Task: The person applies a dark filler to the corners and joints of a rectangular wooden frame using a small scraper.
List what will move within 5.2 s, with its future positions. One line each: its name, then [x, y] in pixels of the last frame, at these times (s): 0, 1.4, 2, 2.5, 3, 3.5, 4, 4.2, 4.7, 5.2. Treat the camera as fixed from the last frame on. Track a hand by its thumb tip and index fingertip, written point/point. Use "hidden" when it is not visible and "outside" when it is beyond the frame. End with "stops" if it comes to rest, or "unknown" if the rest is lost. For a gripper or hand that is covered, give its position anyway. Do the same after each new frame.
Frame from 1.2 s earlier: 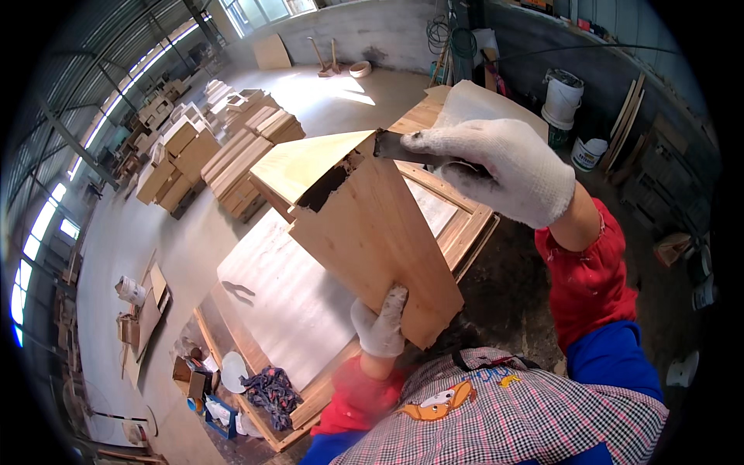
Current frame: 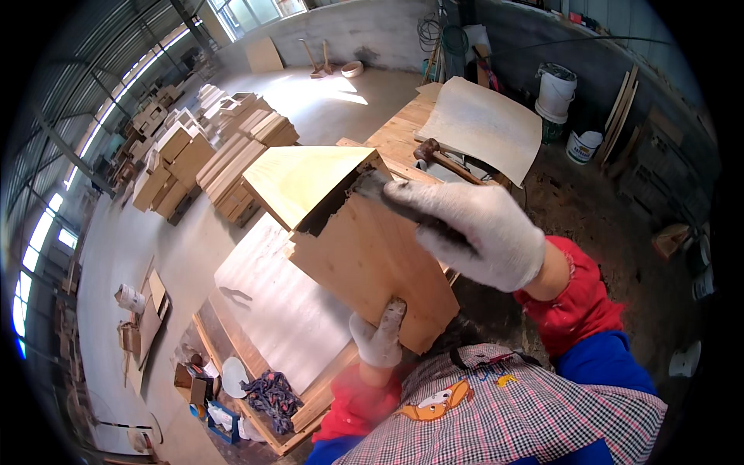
small metal scraper: [393, 195] [396, 190] [420, 176] [417, 190] [411, 188] [404, 208] [370, 238] [400, 183] [392, 178] [355, 218]
left hand: [394, 306]/[389, 281] [396, 310]/[394, 286] [389, 314]/[390, 292] [385, 317]/[383, 297] [388, 319]/[381, 295] [389, 317]/[387, 293] [387, 317]/[384, 290] [379, 320]/[373, 293] [371, 326]/[369, 299] [377, 325]/[373, 296]
right hand: [430, 229]/[401, 192] [422, 223]/[401, 189] [456, 199]/[426, 171] [436, 189]/[407, 181] [444, 215]/[415, 180] [437, 238]/[414, 208] [424, 266]/[385, 237] [456, 196]/[418, 180] [460, 190]/[412, 173] [427, 219]/[383, 209]

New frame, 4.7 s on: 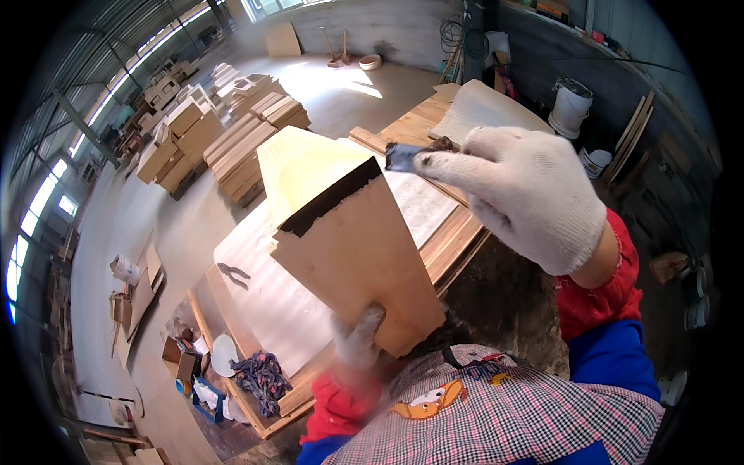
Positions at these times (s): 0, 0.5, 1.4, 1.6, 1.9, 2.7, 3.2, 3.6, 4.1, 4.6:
rectangular wooden frame: [346, 230] [346, 229] [290, 265] [271, 286] [255, 292] [249, 267] [257, 254] [251, 251] [287, 297] [260, 313]
small metal scraper: [416, 160] [378, 193] [384, 264] [394, 267] [381, 286] [344, 319] [368, 302] [399, 249] [367, 221] [322, 238]
left hand: [373, 311]/[374, 284] [380, 311]/[378, 282] [302, 339]/[303, 314] [245, 345]/[255, 320] [205, 344]/[218, 333] [186, 312]/[199, 300] [168, 353]/[166, 336] [213, 238]/[228, 221] [197, 302]/[199, 281] [336, 329]/[322, 321]
right hand: [480, 179]/[437, 157] [448, 202]/[407, 187] [426, 259]/[381, 258] [418, 275]/[385, 263] [400, 294]/[375, 285] [354, 327]/[344, 316] [380, 308]/[368, 301] [408, 255]/[398, 250] [372, 239]/[353, 225] [318, 272]/[311, 261]

